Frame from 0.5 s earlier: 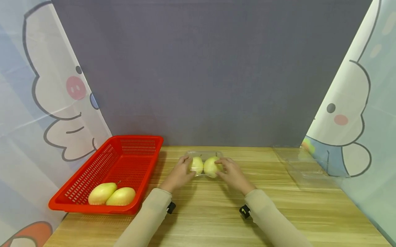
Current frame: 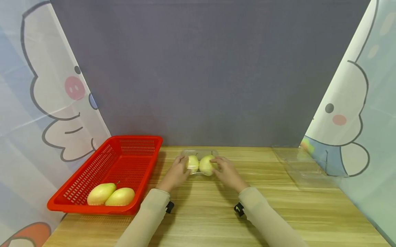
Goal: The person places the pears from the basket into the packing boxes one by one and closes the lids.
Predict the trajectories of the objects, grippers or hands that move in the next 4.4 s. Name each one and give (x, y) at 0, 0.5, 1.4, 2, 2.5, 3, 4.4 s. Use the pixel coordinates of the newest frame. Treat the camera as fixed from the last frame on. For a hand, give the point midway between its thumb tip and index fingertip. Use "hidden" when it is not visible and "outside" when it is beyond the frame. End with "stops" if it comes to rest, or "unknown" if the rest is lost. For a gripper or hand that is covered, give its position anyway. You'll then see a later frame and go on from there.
clear plastic box with two pears: (199, 163) (195, 161) (189, 156) (187, 154) stops
left hand: (188, 166) (184, 164) (175, 158) (173, 155) (173, 154) (173, 154) (175, 157)
right hand: (211, 169) (207, 166) (199, 160) stops

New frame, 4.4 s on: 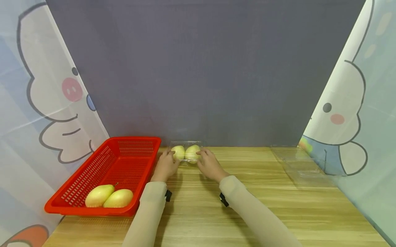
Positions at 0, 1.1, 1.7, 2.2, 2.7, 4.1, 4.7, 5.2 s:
left hand: (174, 158) (185, 163) (198, 170) (205, 174) (214, 180) (227, 188) (234, 185) (239, 184)
right hand: (196, 159) (210, 164) (225, 168) (242, 168) (270, 166) (340, 168) (343, 171) (342, 174)

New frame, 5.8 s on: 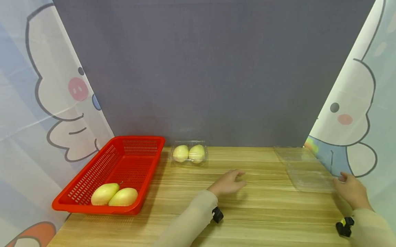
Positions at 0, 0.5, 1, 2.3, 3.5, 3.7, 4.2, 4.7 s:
empty clear plastic clamshell box: (306, 169) (304, 169) hidden (280, 172) (272, 170) (268, 170) (260, 169) (251, 169)
left hand: (248, 180) (252, 179) (254, 177) (267, 180) (260, 177) (257, 176) (249, 176) (239, 176)

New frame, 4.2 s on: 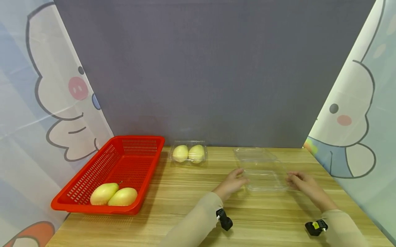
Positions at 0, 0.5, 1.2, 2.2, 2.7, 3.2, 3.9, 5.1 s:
empty clear plastic clamshell box: (260, 169) (251, 169) (238, 167) (229, 167) stops
left hand: (249, 177) (238, 176) (223, 175) (213, 173) (213, 173) (213, 173) (213, 173) (207, 164)
right hand: (294, 177) (282, 177) (266, 174) (256, 174) (256, 173) (254, 170) stops

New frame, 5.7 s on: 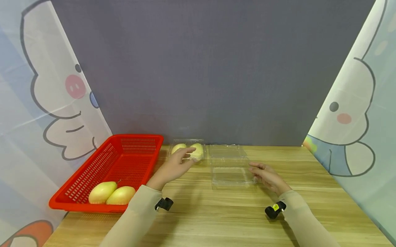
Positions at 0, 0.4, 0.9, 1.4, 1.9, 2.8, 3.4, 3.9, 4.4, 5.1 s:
yellow pear: (121, 196) (121, 196) (121, 196) (121, 196) (121, 196) (122, 195) (126, 192) (129, 188) (129, 187) (132, 183)
left hand: (195, 155) (186, 153) (164, 152) (147, 156) (136, 176) (123, 196) (127, 194) (127, 189) (126, 186) (124, 183)

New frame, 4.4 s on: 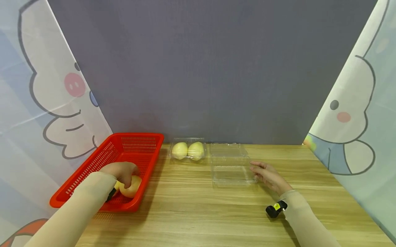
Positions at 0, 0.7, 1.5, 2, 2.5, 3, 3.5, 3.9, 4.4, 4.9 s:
yellow pear: (130, 186) (132, 182) (132, 182) (132, 182) (131, 178) (130, 172) (131, 168) (135, 163) (142, 161) (153, 160)
left hand: (126, 185) (124, 182) (133, 181) (134, 180) (133, 176) (131, 173) (131, 167) (135, 163) (143, 161) (154, 159)

